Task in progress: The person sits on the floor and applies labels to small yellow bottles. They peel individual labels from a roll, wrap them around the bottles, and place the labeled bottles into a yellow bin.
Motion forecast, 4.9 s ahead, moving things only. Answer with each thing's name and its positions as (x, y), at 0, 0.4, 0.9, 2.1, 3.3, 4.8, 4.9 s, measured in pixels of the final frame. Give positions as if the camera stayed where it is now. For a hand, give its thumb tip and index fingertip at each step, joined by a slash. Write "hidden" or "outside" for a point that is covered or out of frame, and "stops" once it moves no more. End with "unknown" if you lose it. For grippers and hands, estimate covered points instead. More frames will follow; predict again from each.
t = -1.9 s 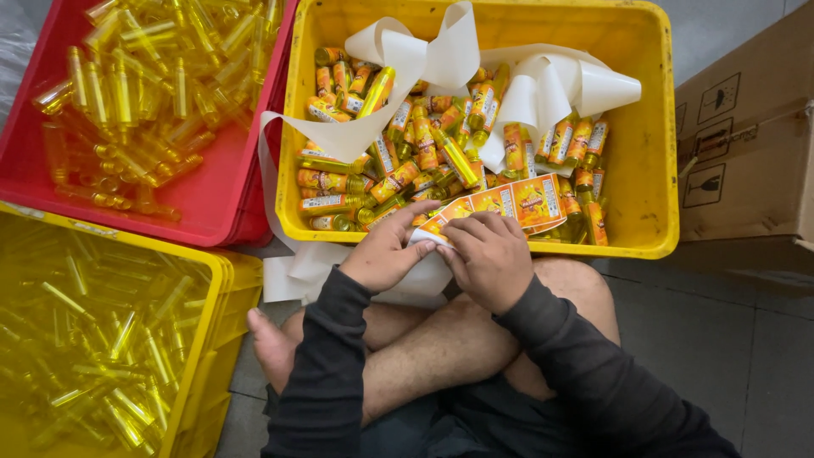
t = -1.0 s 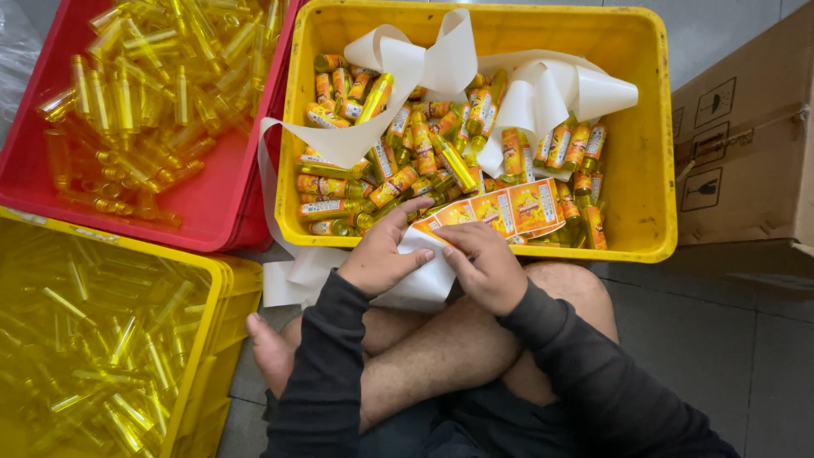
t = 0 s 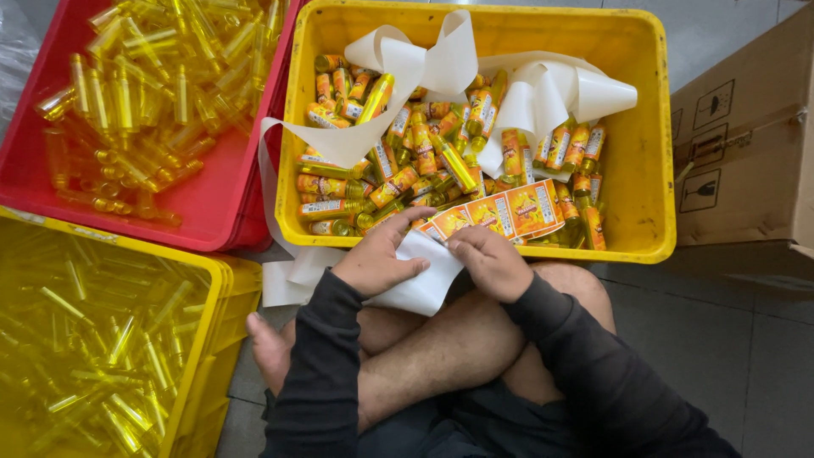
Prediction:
white backing strip with orange labels: (468, 221) (456, 240) (450, 269) stops
orange Passion label: (445, 225) (524, 179) (523, 176) (123, 173) (229, 130) (430, 192) (431, 192)
small yellow bottle: hidden hidden hidden hidden (124, 110) (381, 193) (383, 193)
left hand: (431, 266)/(439, 212) (414, 272)/(428, 227) (416, 249)/(398, 203) (122, 215)/(112, 202) (149, 152)/(139, 132) (372, 200)/(379, 174) (372, 201)/(377, 170)
right hand: (454, 242)/(446, 254) (561, 182)/(545, 191) (563, 199)/(534, 197) (135, 161)/(132, 167) (238, 133)/(226, 118) (436, 193)/(435, 175) (438, 193)/(436, 175)

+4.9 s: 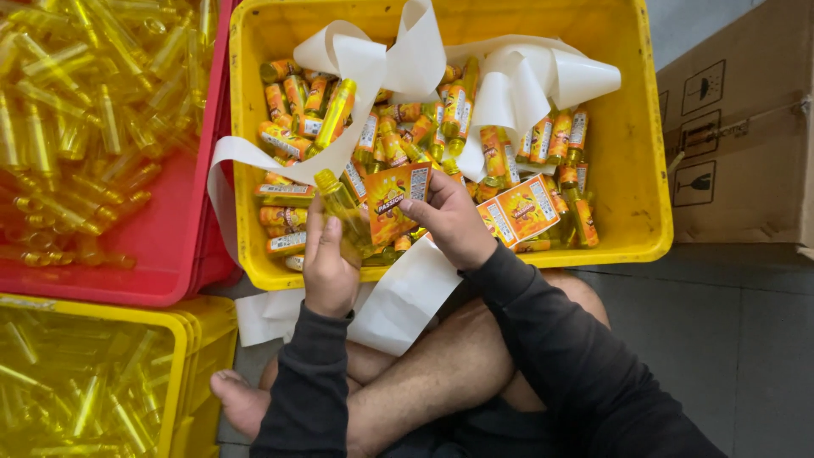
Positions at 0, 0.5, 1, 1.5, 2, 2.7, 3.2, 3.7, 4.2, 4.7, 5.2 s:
orange Passion label: (397, 202) (402, 204) (411, 203) (409, 206) (413, 207) (399, 228) (394, 232) (389, 236) (385, 232) (389, 232) (399, 234)
small yellow bottle: (342, 211) (346, 212) (343, 221) (344, 224) (354, 220) (349, 226) (359, 221) (356, 224) (360, 227) (370, 231) (378, 232)
left hand: (330, 223)/(332, 186) (343, 221)/(333, 188) (340, 223)/(315, 187) (334, 232)/(324, 191) (345, 231)/(332, 190) (323, 225)/(333, 189) (331, 231)/(340, 195) (333, 235)/(341, 194) (382, 250)/(347, 197) (403, 268)/(360, 198) (409, 271)/(366, 196)
right hand: (404, 203)/(400, 182) (404, 202)/(404, 183) (411, 205)/(412, 182) (414, 214)/(402, 190) (421, 212)/(413, 199) (402, 223)/(408, 217) (394, 228)/(400, 221) (392, 232)/(397, 223) (392, 225)/(396, 226) (406, 206)/(415, 235) (421, 203)/(424, 231)

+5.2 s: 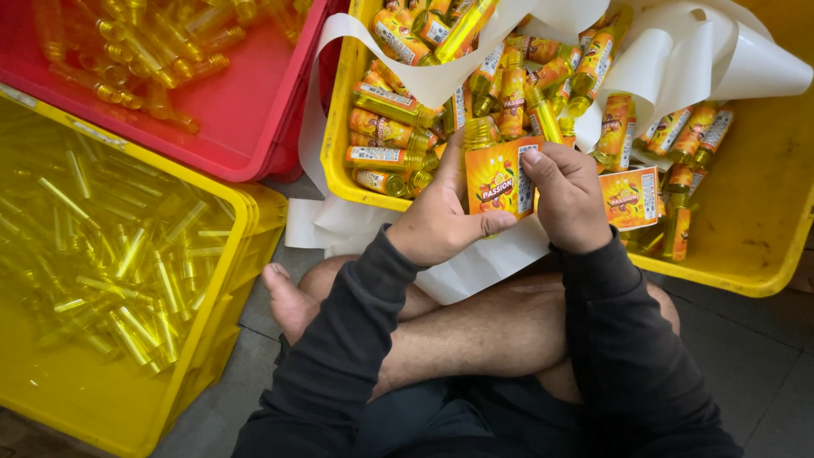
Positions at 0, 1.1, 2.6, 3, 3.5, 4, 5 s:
orange Passion label: (501, 178) (502, 183) (501, 184) (501, 180) (502, 174) (485, 179) (478, 174)
small yellow bottle: (483, 169) (477, 178) (499, 176) (497, 172) (499, 167) (479, 173) (469, 166)
left hand: (505, 222)/(481, 124) (493, 220)/(477, 125) (492, 205)/(500, 159) (484, 194)/(489, 152) (484, 187)/(489, 148) (491, 188)/(494, 150) (482, 185)/(474, 145)
right hand: (536, 150)/(525, 183) (530, 154)/(517, 178) (523, 141)/(516, 172) (519, 144)/(516, 173) (526, 142)/(519, 172) (485, 173)/(496, 146) (511, 160)/(494, 144)

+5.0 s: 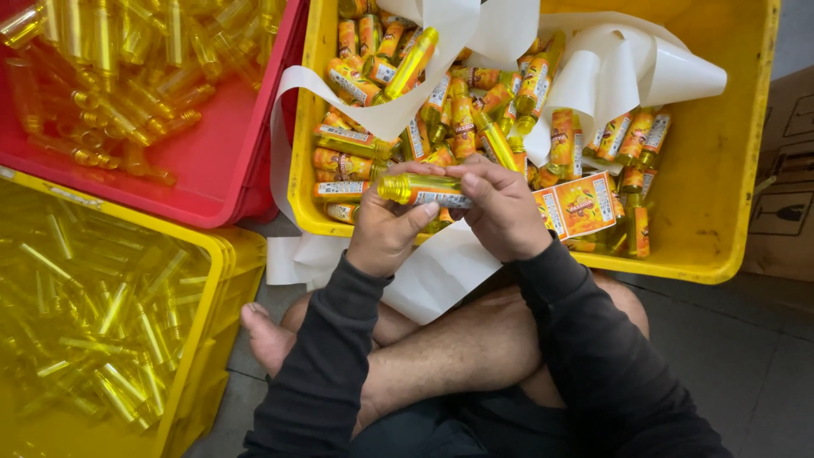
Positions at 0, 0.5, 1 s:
orange Passion label: (435, 197) (429, 191) (480, 156)
small yellow bottle: (426, 191) (420, 185) (472, 151)
left hand: (438, 208)/(427, 172) (431, 204)/(418, 167) (471, 217)/(450, 173)
right hand: (464, 181)/(448, 168) (468, 179)/(448, 162) (515, 144)/(502, 134)

